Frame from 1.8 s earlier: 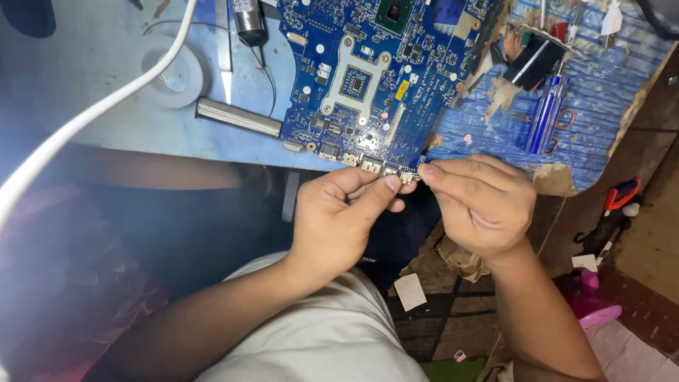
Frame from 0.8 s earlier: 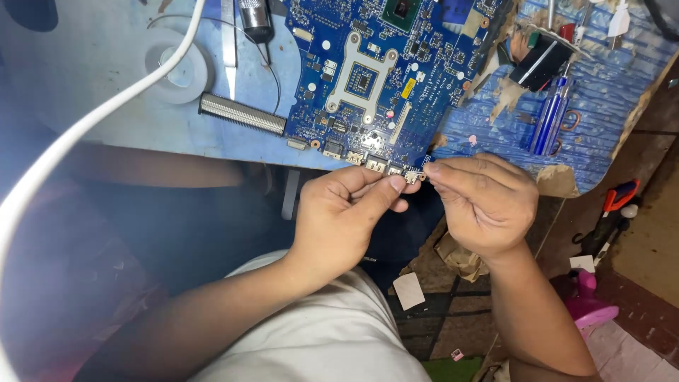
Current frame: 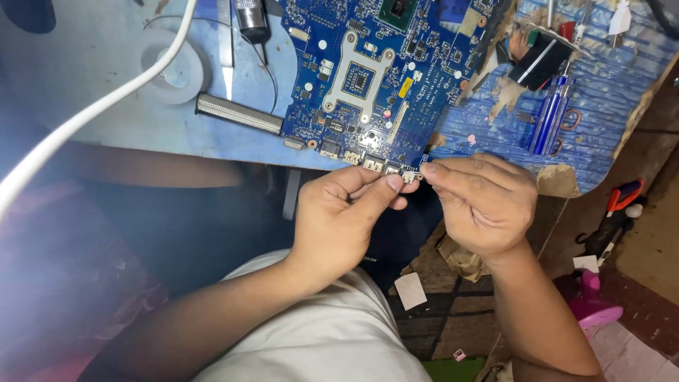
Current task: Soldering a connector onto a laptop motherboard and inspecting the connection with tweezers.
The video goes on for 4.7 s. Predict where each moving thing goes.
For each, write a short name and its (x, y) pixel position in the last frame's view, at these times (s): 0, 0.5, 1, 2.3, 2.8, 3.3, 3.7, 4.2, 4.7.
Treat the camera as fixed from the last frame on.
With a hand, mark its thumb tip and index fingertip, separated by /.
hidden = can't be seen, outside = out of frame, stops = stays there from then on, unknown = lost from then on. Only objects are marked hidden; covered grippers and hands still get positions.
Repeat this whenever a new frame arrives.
blue laptop motherboard: (379, 72) (378, 73) (376, 75) (370, 88) stops
curved-tip tweezers: (421, 174) (428, 176) (436, 178) (413, 214) (406, 215) (396, 211) (396, 209) (405, 199) (397, 211)
left hand: (399, 180)/(407, 180) (398, 181)/(409, 181) (398, 184)/(409, 178) (402, 180)/(403, 194) (403, 180)/(401, 202) (400, 181)/(402, 194) (399, 181)/(404, 187) (399, 180)/(401, 189) (399, 183)/(401, 192)
right hand: (434, 173)/(428, 170) (441, 176)/(439, 170) (451, 182)/(450, 175) (422, 206)/(414, 204) (417, 209)/(410, 207) (408, 210)/(405, 203) (411, 206)/(408, 201) (408, 206)/(406, 204) (412, 207)/(411, 209)

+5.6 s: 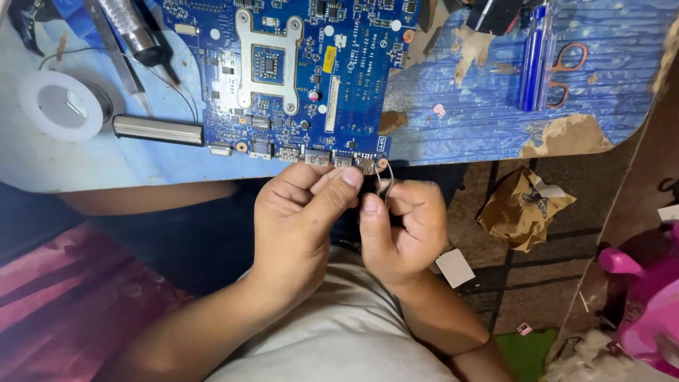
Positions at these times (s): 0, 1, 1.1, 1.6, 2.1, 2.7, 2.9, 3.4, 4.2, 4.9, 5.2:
blue laptop motherboard: (294, 69) (296, 66) (297, 65) (294, 67) (296, 67) (293, 67) (295, 67) (295, 66) (296, 61) (309, 60) (307, 60)
curved-tip tweezers: (385, 186) (430, 177) (452, 170) (452, 146) (439, 121) (428, 144) stops
spool of solder wire: (67, 105) (67, 105) (67, 105) (67, 105) (67, 105) (67, 105) (67, 105) (67, 105) (67, 105) (67, 105) (87, 132)
left hand: (355, 177)/(352, 184) (355, 180)/(367, 167) (356, 183)/(369, 164) (353, 181)/(370, 170) (357, 172)/(366, 168) (328, 152)/(359, 174) (330, 152)/(359, 174) (333, 157)/(362, 175) (274, 210)/(284, 197) (164, 205)/(173, 200) (54, 211)/(84, 204)
right hand: (374, 202)/(385, 191) (424, 190)/(428, 178) (447, 183)/(455, 168) (448, 144)/(460, 126) (429, 154)/(448, 130) (357, 164)/(378, 153) (357, 164)/(378, 154) (359, 168)/(382, 156) (384, 147)/(389, 150) (410, 146)/(414, 145) (416, 148)/(424, 144)

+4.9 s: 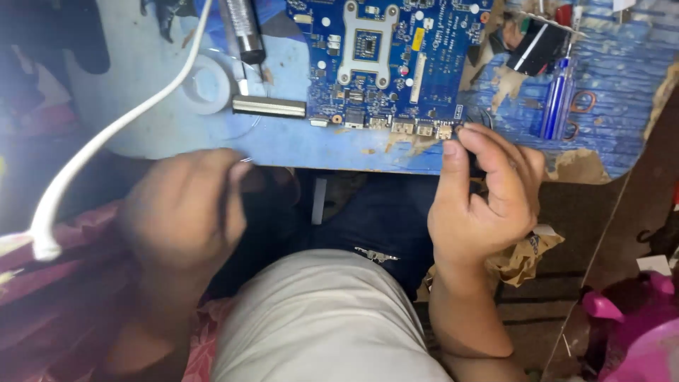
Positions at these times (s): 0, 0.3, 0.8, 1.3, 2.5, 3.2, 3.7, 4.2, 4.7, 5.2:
blue laptop motherboard: (386, 53) (392, 52) (382, 52) (381, 41) (386, 8) stops
spool of solder wire: (204, 85) (193, 84) (186, 83) (177, 95) (185, 63) (180, 66) (206, 86) (213, 83) (214, 79) (209, 77)
yellow-handled soldering iron: hidden hidden hidden hidden hidden outside (499, 212) (501, 218) (495, 222) (490, 222)
left hand: (234, 162)/(239, 161) (150, 147)/(166, 150) (195, 169)/(194, 166) (286, 140)/(287, 142) (330, 119)/(337, 124) (362, 155)/(369, 147) (382, 155)/(385, 163) (394, 144)/(388, 162) (382, 136)/(378, 168) (382, 133)/(371, 174)
right hand: (458, 136)/(462, 134) (467, 135)/(473, 132) (445, 140)/(462, 131) (426, 141)/(437, 141) unknown

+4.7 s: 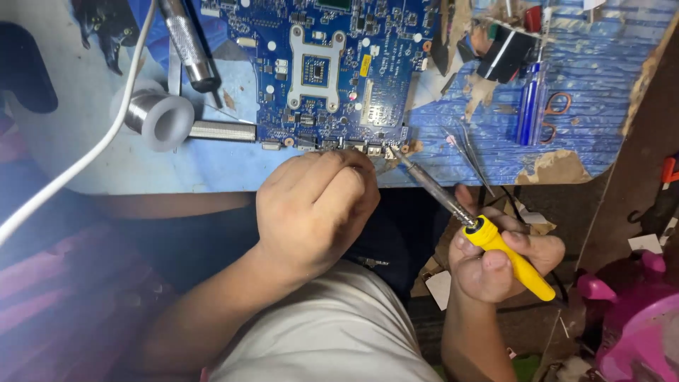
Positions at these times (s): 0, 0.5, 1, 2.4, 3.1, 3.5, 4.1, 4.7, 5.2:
spool of solder wire: (162, 120) (157, 120) (155, 117) (129, 103) (75, 83) (74, 85) (75, 85) (76, 88) (107, 91)
left hand: (353, 159)/(349, 194) (352, 156)/(342, 201) (349, 156)/(340, 201) (349, 176)/(333, 191) (294, 172)/(300, 166) (295, 167)/(295, 166) (292, 171)/(294, 167) (338, 169)/(326, 147) (383, 150)/(353, 124)
right hand: (500, 251)/(514, 242) (490, 253)/(499, 242) (485, 249)/(493, 237) (497, 252)/(512, 240) (507, 258)/(515, 246) (501, 257)/(504, 242) (502, 255)/(507, 240) (508, 248)/(516, 234) (502, 253)/(507, 239)

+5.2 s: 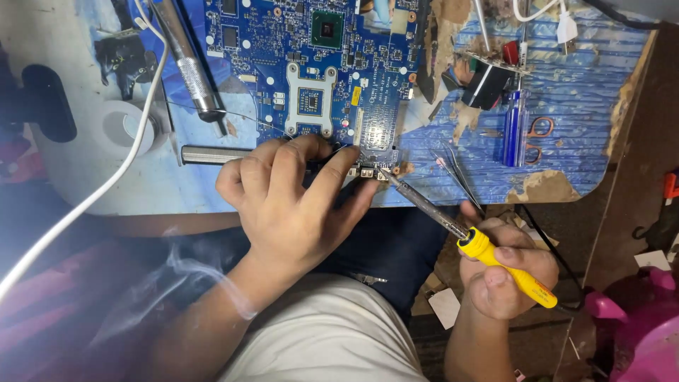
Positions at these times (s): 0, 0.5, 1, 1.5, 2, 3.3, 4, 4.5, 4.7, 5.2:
yellow-handled soldering iron: (474, 243) (474, 242) (471, 243) (474, 242) (476, 242) (475, 239) (492, 242) (511, 244) (515, 241) (516, 240)
left hand: (378, 174)/(350, 150) (378, 170)/(349, 153) (377, 172)/(349, 153) (378, 171)/(350, 151) (377, 171)/(349, 152) (377, 170)/(350, 152) (376, 170)/(349, 151) (375, 171)/(349, 154) (377, 173)/(352, 154) (385, 190)/(374, 161)
right hand: (498, 272)/(502, 258) (496, 269)/(501, 256) (496, 271)/(500, 255) (497, 270)/(502, 255) (499, 270)/(502, 256) (498, 266)/(502, 252) (516, 269)/(520, 255) (534, 271)/(540, 257) (537, 270)/(545, 257) (539, 269)/(542, 256)

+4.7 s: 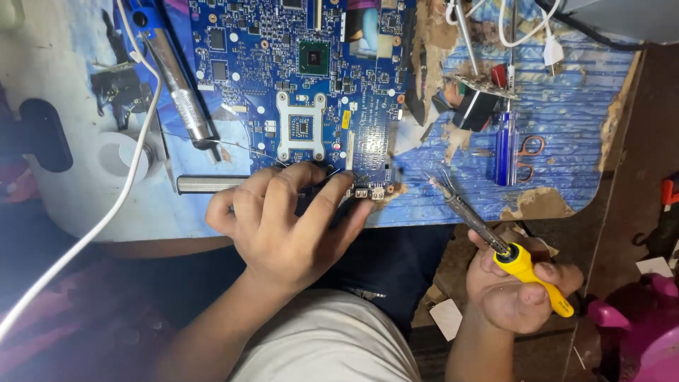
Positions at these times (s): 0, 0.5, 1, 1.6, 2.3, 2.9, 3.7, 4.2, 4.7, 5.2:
spool of solder wire: (124, 156) (124, 156) (124, 156) (124, 156) (124, 156) (124, 156) (124, 156) (130, 164) (150, 165) (71, 142)
yellow-handled soldering iron: (512, 258) (513, 257) (520, 260) (518, 257) (516, 256) (498, 259) (481, 264) stops
left hand: (371, 196)/(346, 177) (379, 214)/(367, 185) (389, 200)/(367, 181) (387, 192)/(373, 188) (379, 194)/(371, 189) (385, 195)/(372, 187) (381, 203)/(366, 179) (310, 195)/(306, 199) (344, 213)/(348, 219) (201, 212)/(204, 229)
right hand: (535, 287)/(542, 274) (536, 286)/(540, 274) (544, 292)/(548, 277) (543, 287)/(547, 272) (541, 286)/(544, 270) (523, 285)/(526, 273) (505, 291)/(507, 276) (512, 288)/(517, 275) stops

